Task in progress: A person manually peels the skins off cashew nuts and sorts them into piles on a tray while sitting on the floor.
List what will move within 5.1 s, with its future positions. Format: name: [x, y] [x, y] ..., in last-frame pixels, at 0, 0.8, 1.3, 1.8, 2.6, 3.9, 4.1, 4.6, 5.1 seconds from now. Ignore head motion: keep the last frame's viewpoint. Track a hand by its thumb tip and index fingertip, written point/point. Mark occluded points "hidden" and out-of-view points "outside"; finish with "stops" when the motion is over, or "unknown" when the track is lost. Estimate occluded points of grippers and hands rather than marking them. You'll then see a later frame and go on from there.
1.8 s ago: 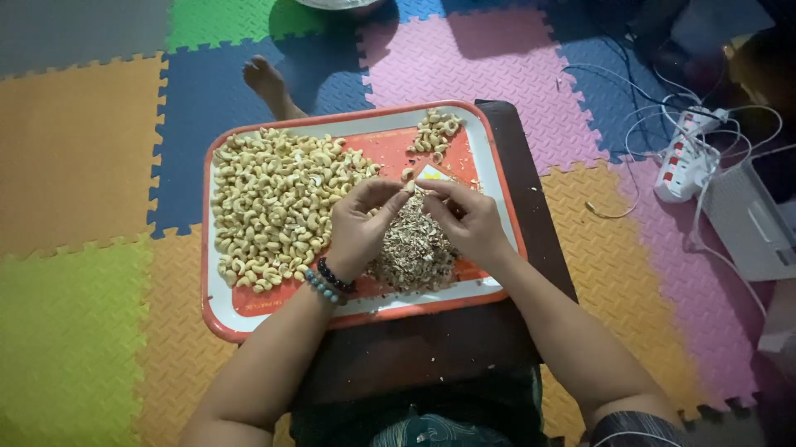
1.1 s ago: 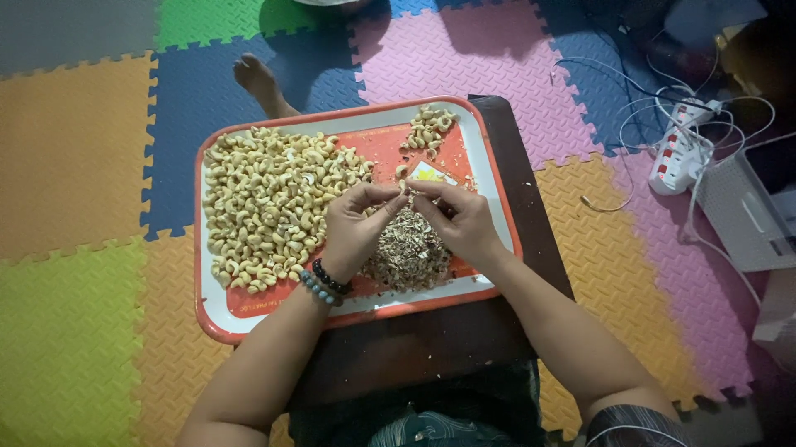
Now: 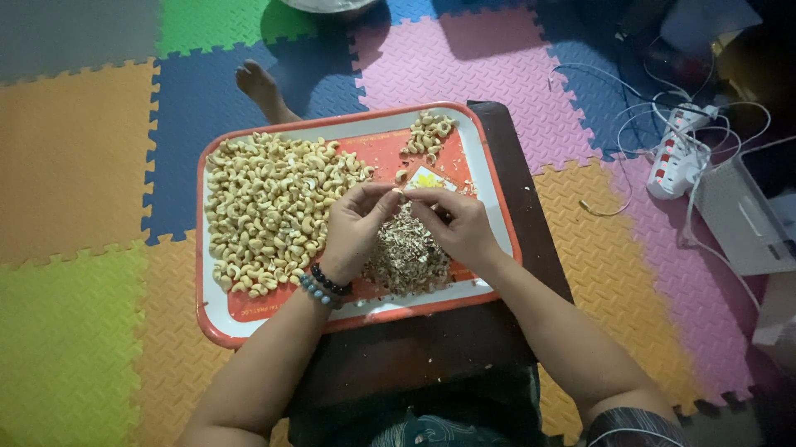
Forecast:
small black-handled knife: [442, 212] [441, 213] [440, 215] [439, 214] [437, 212] [446, 166] [446, 177] [442, 156] [433, 196]
left hand: [396, 192]/[394, 187] [405, 201]/[403, 190] [404, 204]/[399, 191] [406, 205]/[401, 192] [401, 198]/[399, 189] [380, 190]/[386, 185] [383, 204]/[384, 201] [385, 194]/[393, 185] [403, 207]/[407, 200]
right hand: [415, 201]/[405, 192] [415, 197]/[405, 190] [412, 202]/[403, 186] [415, 198]/[402, 187] [413, 207]/[403, 192] [434, 178]/[427, 149] [414, 177]/[407, 157] [408, 152]/[398, 137] [414, 202]/[405, 166]

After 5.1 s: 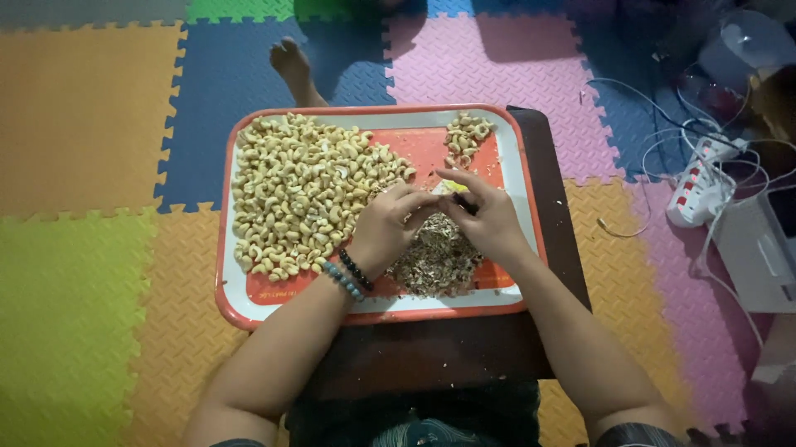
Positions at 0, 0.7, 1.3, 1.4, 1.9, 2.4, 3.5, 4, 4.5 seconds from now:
small black-handled knife: [465, 202] [478, 198] [478, 190] [476, 191] [473, 197] [469, 206] [463, 216] stops
cashew nut: hidden [443, 194] [445, 196] [443, 196] [442, 191] [425, 178] [427, 186] stops
left hand: [433, 209]/[438, 203] [439, 206]/[435, 191] [437, 204]/[438, 195] [437, 204]/[438, 194] [429, 195]/[430, 188] [415, 184]/[417, 166] [419, 192]/[420, 187] [430, 195]/[425, 191] [422, 197]/[420, 192]
right hand: [445, 206]/[441, 169] [441, 198]/[452, 164] [439, 201]/[454, 164] [439, 199]/[453, 163] [440, 195]/[450, 158] [448, 193]/[442, 164] [434, 192]/[429, 183] [434, 198]/[430, 189] [436, 199]/[428, 195]

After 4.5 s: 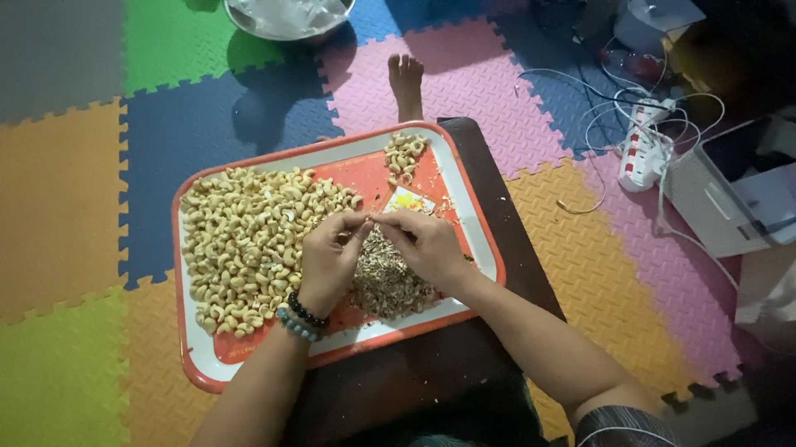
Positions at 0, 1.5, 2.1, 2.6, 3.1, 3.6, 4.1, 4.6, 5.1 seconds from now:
right hand: [383, 224]/[375, 221] [384, 222]/[377, 215] [385, 226]/[376, 215] [392, 216]/[379, 208] [385, 225]/[375, 212] [383, 223]/[373, 212] [381, 226]/[374, 216] [382, 220]/[375, 214] [390, 213]/[378, 203]

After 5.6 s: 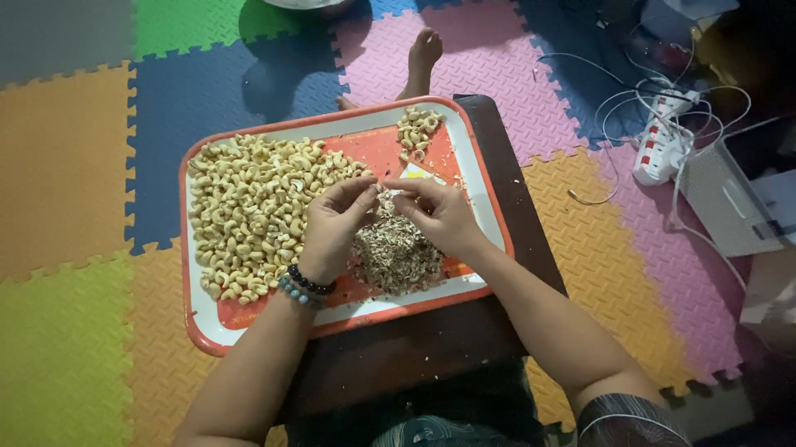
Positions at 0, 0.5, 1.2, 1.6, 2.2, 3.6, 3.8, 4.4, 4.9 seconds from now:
cashew nut: [377, 186] [379, 187] [380, 191] [383, 196] [392, 196] [381, 188] stops
left hand: [373, 190]/[370, 180] [377, 193]/[375, 183] [379, 194]/[379, 189] [380, 200]/[380, 193] [393, 204]/[389, 188] [378, 193]/[378, 181] [380, 198]/[377, 189] stops
right hand: [399, 198]/[387, 181] [396, 201]/[387, 185] [395, 200]/[388, 191] [395, 204]/[389, 198] [405, 199]/[396, 192] [405, 195]/[397, 168] [399, 206]/[392, 186] [397, 201]/[387, 189] [402, 199]/[393, 183]

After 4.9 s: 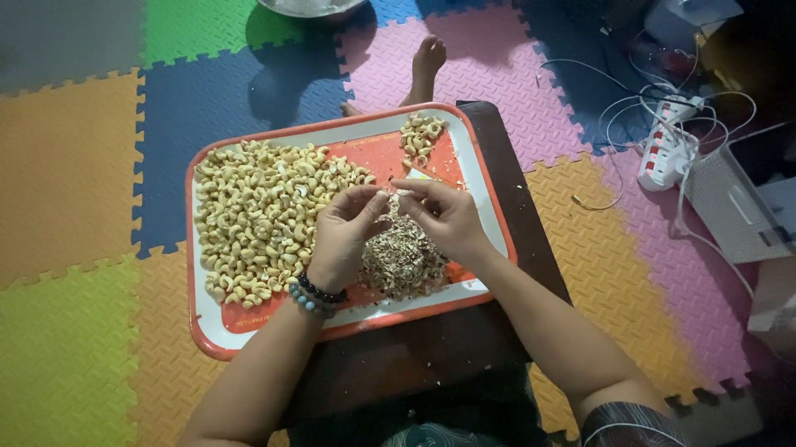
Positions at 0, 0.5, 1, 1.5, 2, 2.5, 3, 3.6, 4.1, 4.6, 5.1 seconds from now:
left hand: [384, 195]/[380, 189] [385, 194]/[381, 190] [385, 195]/[383, 187] [385, 196]/[382, 190] [384, 198]/[380, 194] [377, 193]/[377, 202] [379, 192]/[381, 193] [382, 197]/[381, 199] [383, 195]/[384, 198] [378, 191]/[379, 199] [398, 204]/[395, 177]
right hand: [405, 200]/[396, 184] [398, 197]/[390, 188] [399, 203]/[390, 189] [399, 199]/[391, 190] [408, 201]/[398, 189] [402, 201]/[391, 188] [404, 200]/[394, 185] [398, 204]/[389, 184] [404, 198]/[397, 183] [399, 202]/[391, 188] [435, 157]/[416, 139]

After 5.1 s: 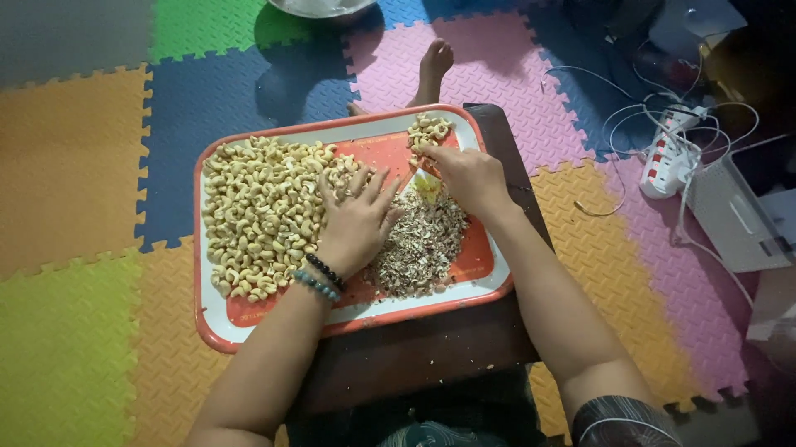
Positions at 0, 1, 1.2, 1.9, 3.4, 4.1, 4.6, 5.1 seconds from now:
left hand: [402, 206]/[400, 180] [402, 206]/[401, 187] [396, 201]/[393, 185] stops
right hand: [439, 161]/[421, 143] [408, 207]/[400, 185] [407, 200]/[406, 164] [408, 204]/[396, 183] [406, 201]/[397, 194] stops

